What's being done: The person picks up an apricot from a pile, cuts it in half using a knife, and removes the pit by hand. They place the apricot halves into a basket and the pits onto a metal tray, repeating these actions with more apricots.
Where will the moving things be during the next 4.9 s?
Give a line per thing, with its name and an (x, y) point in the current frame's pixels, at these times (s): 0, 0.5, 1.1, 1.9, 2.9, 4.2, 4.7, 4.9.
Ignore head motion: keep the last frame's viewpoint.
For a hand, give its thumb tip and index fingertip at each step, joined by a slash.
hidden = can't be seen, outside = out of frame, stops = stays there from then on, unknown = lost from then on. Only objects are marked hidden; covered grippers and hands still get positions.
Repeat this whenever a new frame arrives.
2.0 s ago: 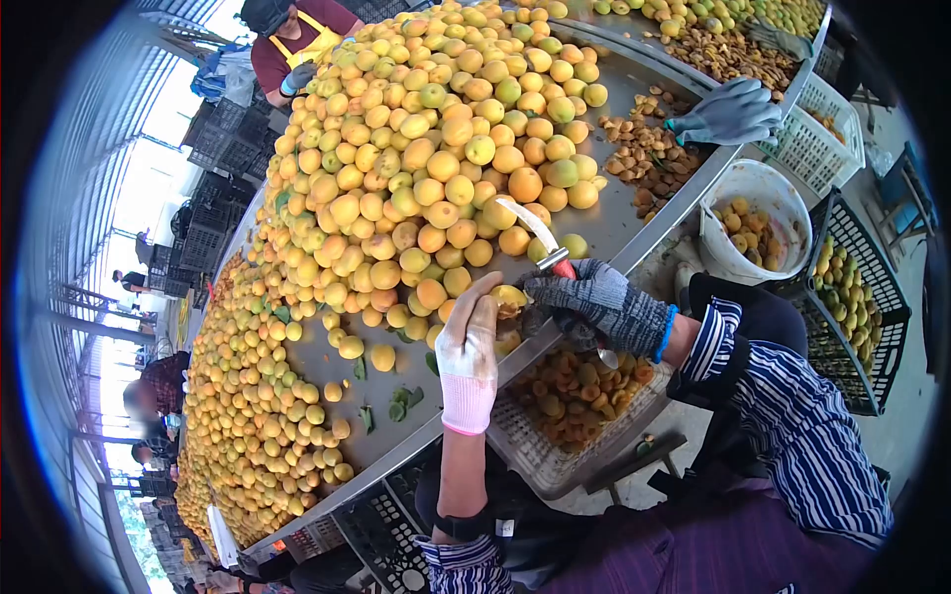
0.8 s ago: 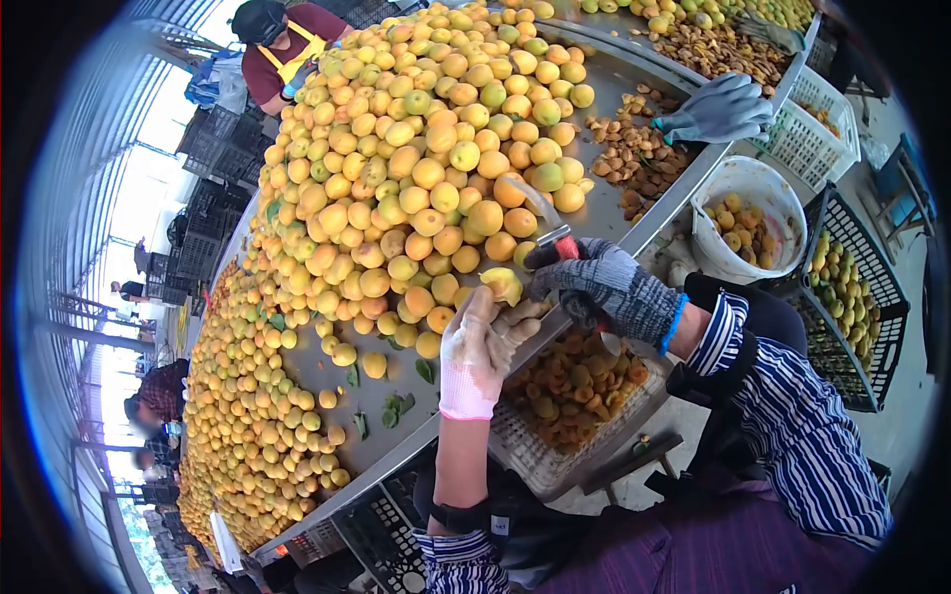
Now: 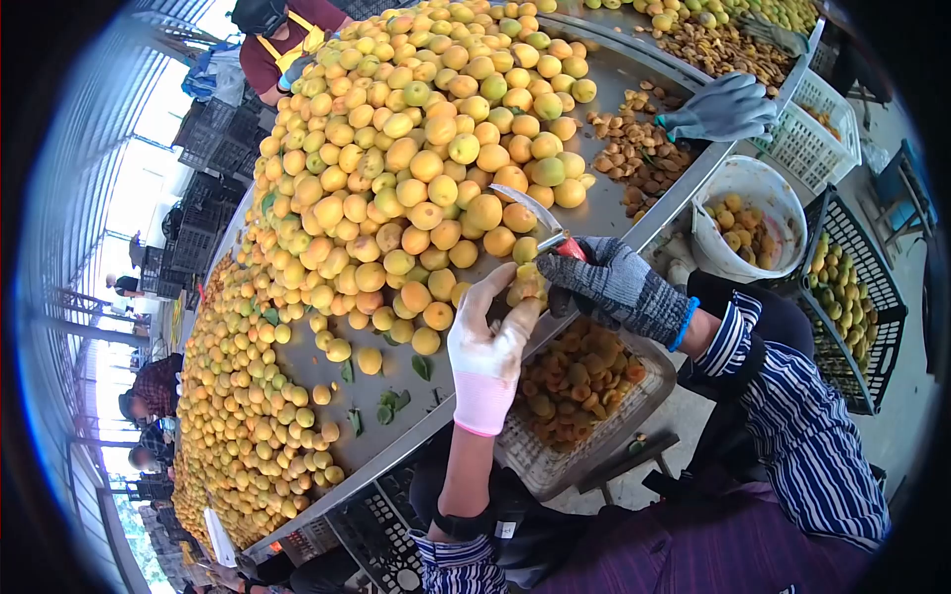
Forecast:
red-handled curved knife: (556, 239) (559, 233) (581, 274) (615, 326) (603, 320) (602, 327) (604, 317) (609, 324)
yellow-green apricot: (526, 284) (527, 283) (545, 294) (589, 298) (598, 295) (586, 302) (591, 297) (585, 291)
left hand: (529, 302)/(514, 275) (542, 297)/(511, 267) (542, 308)/(531, 298) (593, 310)/(587, 296) (597, 310)/(594, 299) (573, 298)/(565, 290) (582, 312)/(581, 289) (576, 302)/(568, 289)
right hand: (544, 265)/(542, 272) (547, 275)/(541, 276) (563, 312)/(561, 291) (619, 359)/(617, 341) (607, 348)/(610, 333) (601, 354)/(605, 338) (601, 345)/(608, 326) (608, 350)/(611, 332)

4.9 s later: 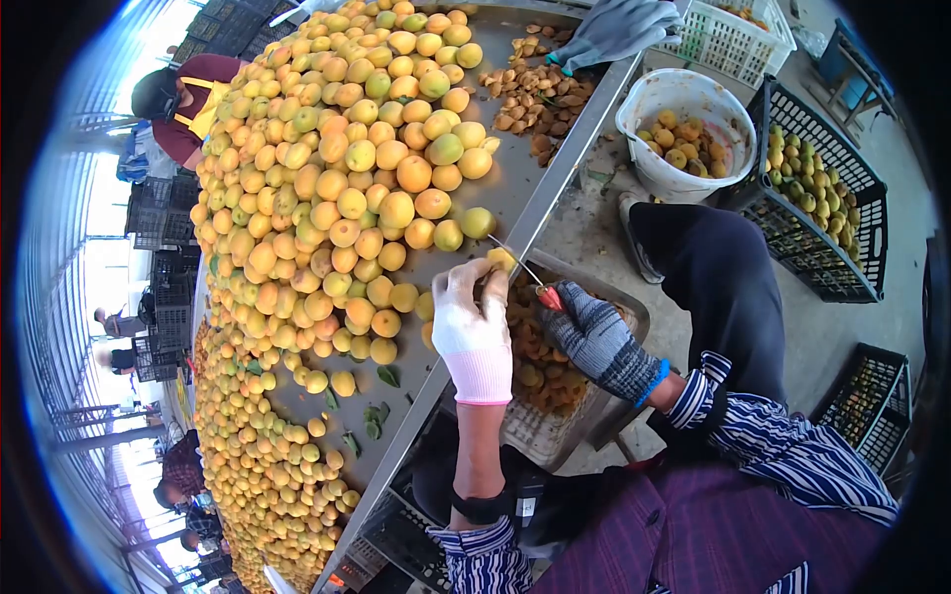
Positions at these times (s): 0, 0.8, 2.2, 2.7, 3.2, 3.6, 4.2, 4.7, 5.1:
red-handled curved knife: (541, 287) (539, 302) (531, 281) (530, 284) (517, 272) (540, 242) (498, 111) (450, 192) (426, 219)
yellow-green apricot: (501, 261) (502, 270) (500, 266) (502, 267) (487, 263) (487, 230) (486, 185) (437, 229) (426, 253)
left hand: (494, 277)/(483, 265) (504, 288)/(491, 280) (500, 287)/(491, 281) (501, 286)/(496, 283) (490, 277)/(485, 275) (456, 273)/(457, 273) (494, 200)/(483, 172) (417, 227)/(422, 204) (445, 261)/(411, 233)
right hand: (546, 315)/(547, 294) (549, 329)/(548, 309) (548, 305)/(548, 285) (543, 301)/(547, 284) (530, 295)/(539, 282) (545, 268)/(550, 275) (482, 135)/(486, 137) (445, 229)/(460, 232) (441, 241)/(459, 267)

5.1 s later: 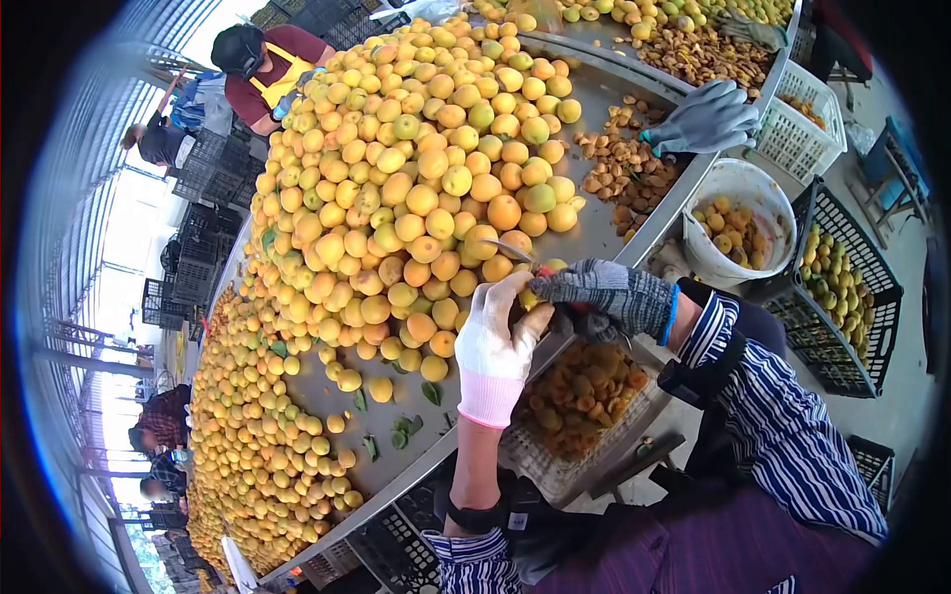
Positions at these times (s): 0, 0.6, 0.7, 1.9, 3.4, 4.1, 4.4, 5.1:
red-handled curved knife: (535, 266) (543, 281) (544, 280) (613, 145) (459, 302) (446, 372) (452, 372) (456, 367)
orange apricot: hidden hidden hidden hidden (432, 355) (378, 369) (380, 369) (401, 355)
left hand: (547, 307)/(524, 276) (526, 312)/(527, 299) (526, 309)/(529, 296) (496, 414)/(480, 405) (401, 355)/(435, 333) (354, 379)/(370, 346) (361, 377)/(371, 345) (373, 358)/(398, 341)
right hand: (546, 289)/(552, 313) (553, 335)/(529, 318) (554, 337)/(528, 319) (596, 160)/(569, 163) (464, 323)/(465, 317) (458, 388)/(461, 384) (463, 385)/(466, 381) (468, 384)/(469, 376)

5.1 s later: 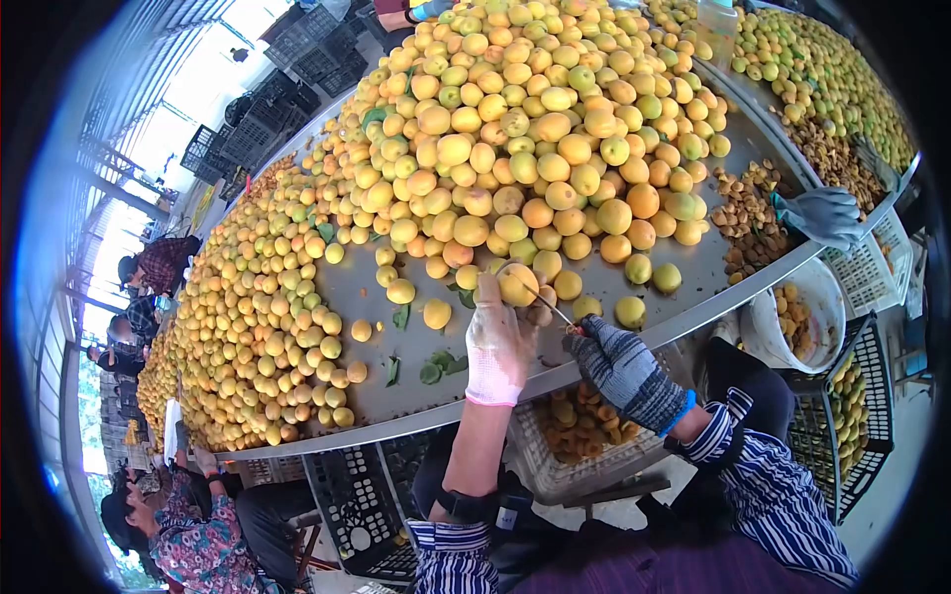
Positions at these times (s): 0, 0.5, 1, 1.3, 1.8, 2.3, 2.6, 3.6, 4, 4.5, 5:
red-handled curved knife: (568, 322) (579, 320) (586, 315) (592, 313) (613, 309) (616, 312) (636, 304) (622, 304) (654, 297) (702, 330) (772, 267)
orange apricot: (517, 285) (539, 288) (552, 280) (562, 279) (589, 275) (589, 278) (616, 280) (605, 286) (593, 284) (595, 308) (637, 318)
left hand: (486, 274)/(517, 269) (518, 268)/(542, 289) (541, 264)/(552, 277) (537, 260)/(557, 274) (569, 253)/(590, 276) (568, 261)/(580, 271) (620, 282)/(603, 266) (606, 295)/(598, 276) (542, 272)/(569, 265) (571, 269)/(623, 301) (616, 277)/(650, 302)
right hand: (576, 344)/(574, 337) (581, 343)/(585, 330) (591, 337)/(594, 324) (596, 333)/(595, 323) (615, 327)/(618, 318) (620, 330)/(623, 322) (629, 326)/(639, 272) (622, 324)/(617, 276) (678, 294)/(664, 329) (722, 320)/(690, 352) (753, 282)/(736, 264)

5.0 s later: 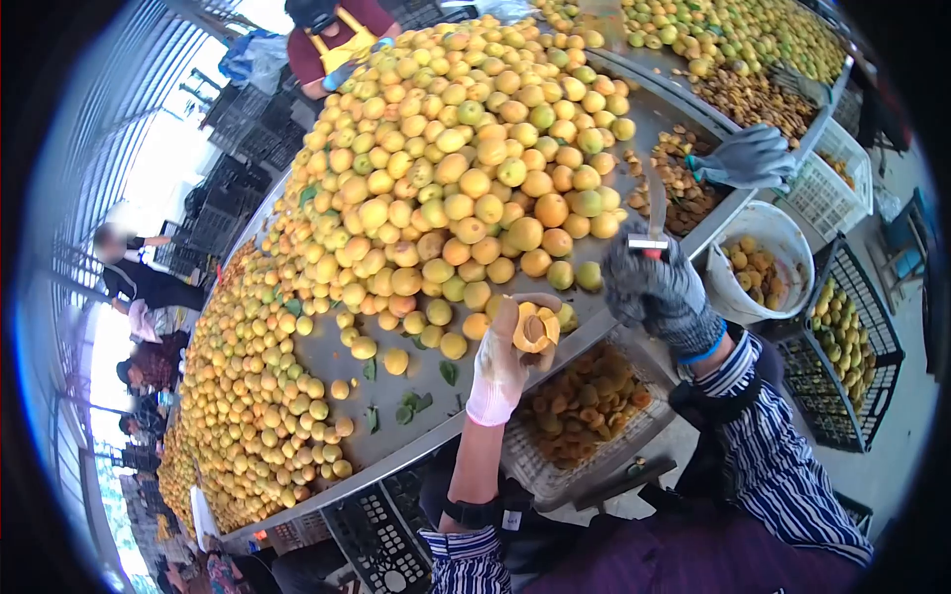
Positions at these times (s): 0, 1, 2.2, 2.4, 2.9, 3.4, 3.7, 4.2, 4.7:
red-handled curved knife: (651, 242) (636, 232) (581, 281) (577, 288) (693, 172) (642, 206) (608, 231) (571, 269) (546, 284)
orange apricot: (535, 328) (600, 370) (557, 322) (549, 324) hidden hidden hidden hidden hidden
orange apricot: (475, 327) (475, 327) (475, 327) (475, 327) (475, 327) hidden hidden hidden (497, 310)
left hand: (501, 298)/(549, 310) (595, 382)/(589, 340) (532, 309)/(540, 295) (528, 311)/(553, 314) (586, 409)/(567, 402) (487, 337)/(464, 321) (486, 330)/(469, 318) (488, 329)/(468, 325) (511, 339)/(477, 299)
right hand: (629, 265)/(613, 251) (602, 244)/(572, 256) (569, 322)/(570, 297) (572, 323)/(564, 307) (667, 192)/(665, 176) (620, 214)/(609, 207) (588, 253)/(580, 244) (551, 289)/(553, 290) (527, 305)/(526, 309)

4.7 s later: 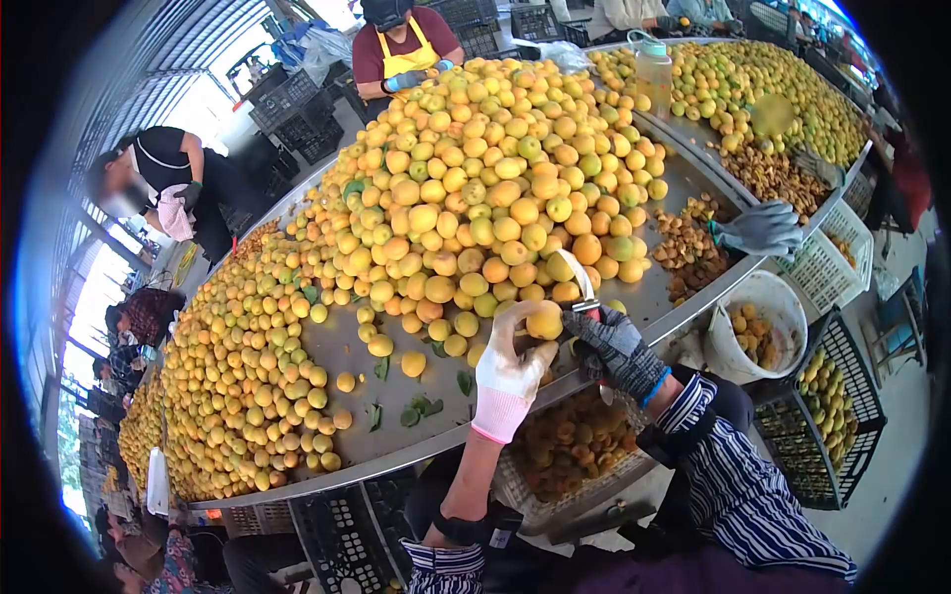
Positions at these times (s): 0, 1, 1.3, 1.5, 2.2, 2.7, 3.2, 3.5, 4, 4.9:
red-handled curved knife: (588, 304) (578, 302) (568, 334) (578, 337) (581, 342) (574, 345) (573, 349) (564, 347) (576, 333) (573, 338)
orange apricot: (544, 319) (524, 332) (500, 316) (506, 316) (520, 320) (529, 318) (536, 331) (540, 322) (563, 301) (560, 316)
left hand: (552, 348)/(529, 306) (510, 329)/(534, 324) (492, 325)/(495, 300) (507, 333)/(494, 299) (526, 341)/(512, 304) (526, 328)/(521, 305) (529, 317)/(533, 328) (521, 309)/(547, 335) (547, 323)/(541, 302) (569, 311)/(559, 316)
right hand: (571, 319)/(566, 325) (572, 310)/(565, 311) (570, 347)/(565, 352) (579, 358)/(578, 353) (583, 365)/(591, 357) (572, 364)/(584, 359) (574, 370)/(584, 362) (566, 367)/(574, 359) (574, 351)/(581, 347) (574, 360)/(584, 333)

